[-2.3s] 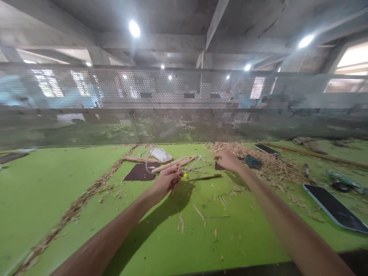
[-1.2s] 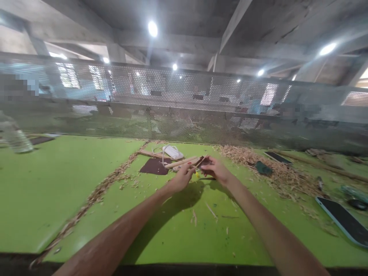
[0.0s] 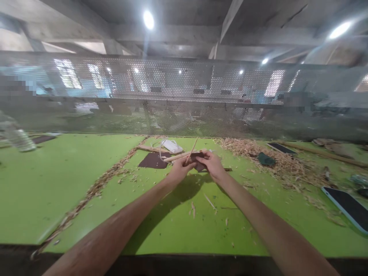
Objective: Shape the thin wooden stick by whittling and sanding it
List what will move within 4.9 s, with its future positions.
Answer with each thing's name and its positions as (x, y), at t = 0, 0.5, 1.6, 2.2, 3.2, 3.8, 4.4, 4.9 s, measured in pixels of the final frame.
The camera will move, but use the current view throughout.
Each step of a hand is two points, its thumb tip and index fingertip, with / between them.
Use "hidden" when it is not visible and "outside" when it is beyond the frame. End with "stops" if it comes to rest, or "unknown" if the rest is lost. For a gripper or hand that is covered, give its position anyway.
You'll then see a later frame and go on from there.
thin wooden stick: (191, 152) (197, 156) (191, 161) (192, 160) (198, 161) (196, 161) (199, 159) (200, 159)
small dark sandpaper piece: (198, 160) (199, 171) (198, 169) (200, 165) (202, 158) (200, 162) (202, 154) (207, 152)
right hand: (195, 157)/(198, 155) (197, 170)/(196, 166) (195, 166)/(192, 167) (196, 163)/(195, 163) (196, 155)/(200, 157) (196, 157)/(203, 162) (196, 155)/(204, 161) (201, 151)/(203, 154)

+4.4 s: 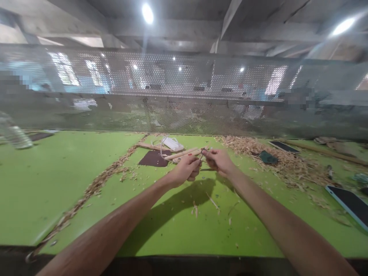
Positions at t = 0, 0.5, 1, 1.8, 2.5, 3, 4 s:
thin wooden stick: (201, 157) (202, 157) (198, 156) (195, 158) (199, 156) (198, 157) (198, 165)
small dark sandpaper piece: (204, 153) (209, 150) (202, 156) (199, 159) (207, 157) (214, 156) (207, 163)
left hand: (203, 160)/(198, 167) (202, 160)/(198, 169) (203, 159)/(195, 165) (201, 160)/(196, 166) (199, 162)/(193, 168) (197, 160)/(194, 168) (198, 165)/(195, 174)
right hand: (197, 153)/(206, 159) (203, 149)/(204, 152) (198, 151)/(205, 157) (197, 152)/(204, 159) (202, 155)/(208, 155) (205, 159)/(209, 157) (201, 163)/(204, 161)

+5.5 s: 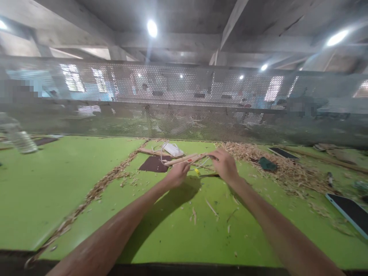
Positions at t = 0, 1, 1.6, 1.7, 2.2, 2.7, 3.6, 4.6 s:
small dark sandpaper piece: (212, 156) (208, 185) (217, 185) (211, 186) hidden hidden hidden hidden
right hand: (210, 156)/(204, 157) (209, 185)/(205, 186) (212, 182)/(208, 188) (213, 182)/(208, 189) (211, 182)/(205, 187) (211, 183)/(205, 188) (210, 183)/(206, 188) (209, 180)/(207, 186)

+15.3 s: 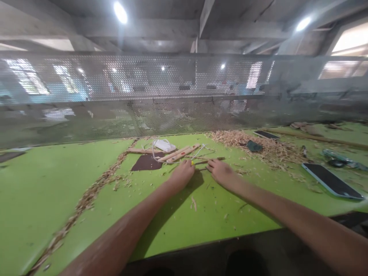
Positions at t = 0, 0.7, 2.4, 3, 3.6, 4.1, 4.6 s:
thin wooden stick: (201, 169) (201, 169) (198, 170) (192, 170) (196, 169) (196, 170) (193, 168)

